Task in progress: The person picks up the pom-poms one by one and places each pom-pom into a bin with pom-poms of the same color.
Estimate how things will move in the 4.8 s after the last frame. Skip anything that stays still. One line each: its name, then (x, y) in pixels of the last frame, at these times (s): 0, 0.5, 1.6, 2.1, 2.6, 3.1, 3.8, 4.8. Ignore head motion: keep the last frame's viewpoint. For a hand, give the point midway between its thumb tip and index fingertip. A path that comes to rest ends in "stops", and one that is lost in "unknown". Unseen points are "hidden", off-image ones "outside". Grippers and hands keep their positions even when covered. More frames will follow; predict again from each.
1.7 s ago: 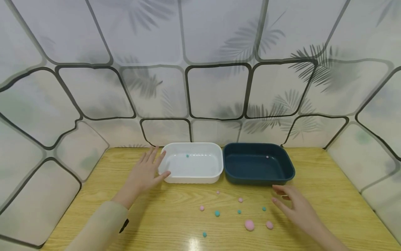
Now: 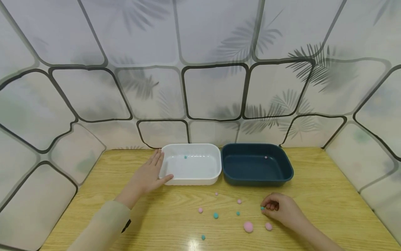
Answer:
small teal pom-pom: (263, 208) (262, 203) (236, 174) (219, 162) (207, 151) (205, 150) (192, 166) (192, 166)
right hand: (260, 210) (260, 205) (236, 175) (220, 163) (208, 152) (205, 151) (205, 153) (215, 158)

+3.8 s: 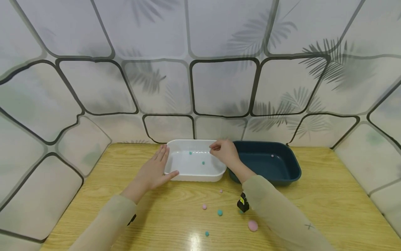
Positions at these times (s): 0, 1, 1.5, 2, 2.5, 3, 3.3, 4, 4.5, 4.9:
right hand: (210, 150) (221, 155) (235, 166) (243, 182) (243, 196) (242, 205) (242, 208) (241, 213) stops

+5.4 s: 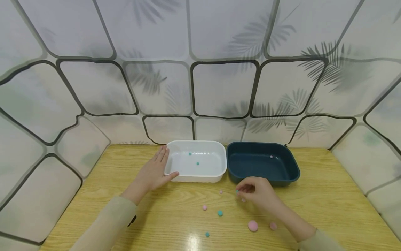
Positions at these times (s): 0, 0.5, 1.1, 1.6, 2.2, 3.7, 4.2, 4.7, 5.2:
small teal pom-pom: (237, 192) (227, 174) (219, 155) (215, 148) (213, 150) (207, 162) stops
right hand: (236, 192) (227, 174) (218, 156) (214, 149) (213, 149) (215, 152) (217, 163) (223, 179) (224, 192)

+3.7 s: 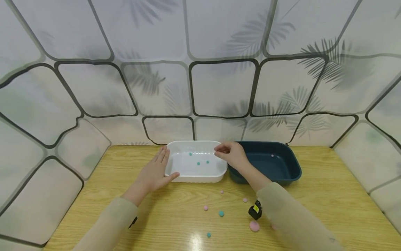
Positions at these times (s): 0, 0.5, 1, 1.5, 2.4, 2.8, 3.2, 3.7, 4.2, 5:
larger teal pom-pom: (221, 213) (221, 213) (221, 213) (221, 213) (221, 213) (221, 213) (222, 214) (222, 213) (222, 206) (215, 183)
right hand: (215, 152) (218, 163) (223, 179) (225, 193) (221, 211) (220, 213) (220, 215) (221, 214) (221, 206) (215, 184)

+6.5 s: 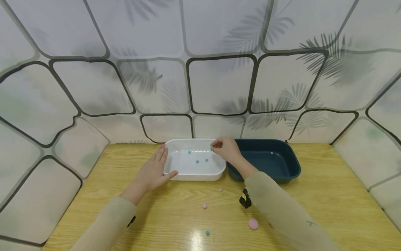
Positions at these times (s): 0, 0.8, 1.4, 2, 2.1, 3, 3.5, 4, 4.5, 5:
larger teal pom-pom: (212, 147) (213, 158) stops
small teal pom-pom: (208, 233) (208, 233) (208, 233) (208, 233) (208, 233) (208, 233) (207, 231) (206, 230) (207, 225) (207, 209)
right hand: (211, 147) (213, 147) (214, 170) (208, 204) (208, 208) (205, 229) (204, 233) (205, 231) (205, 226) (206, 210)

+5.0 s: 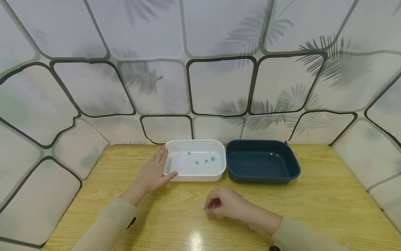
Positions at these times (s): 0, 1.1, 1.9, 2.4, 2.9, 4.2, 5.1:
small teal pom-pom: (207, 210) (206, 165) (212, 148) (213, 145) (176, 160) stops
right hand: (206, 211) (206, 167) (211, 148) (213, 146) (214, 145) (232, 141) (275, 140)

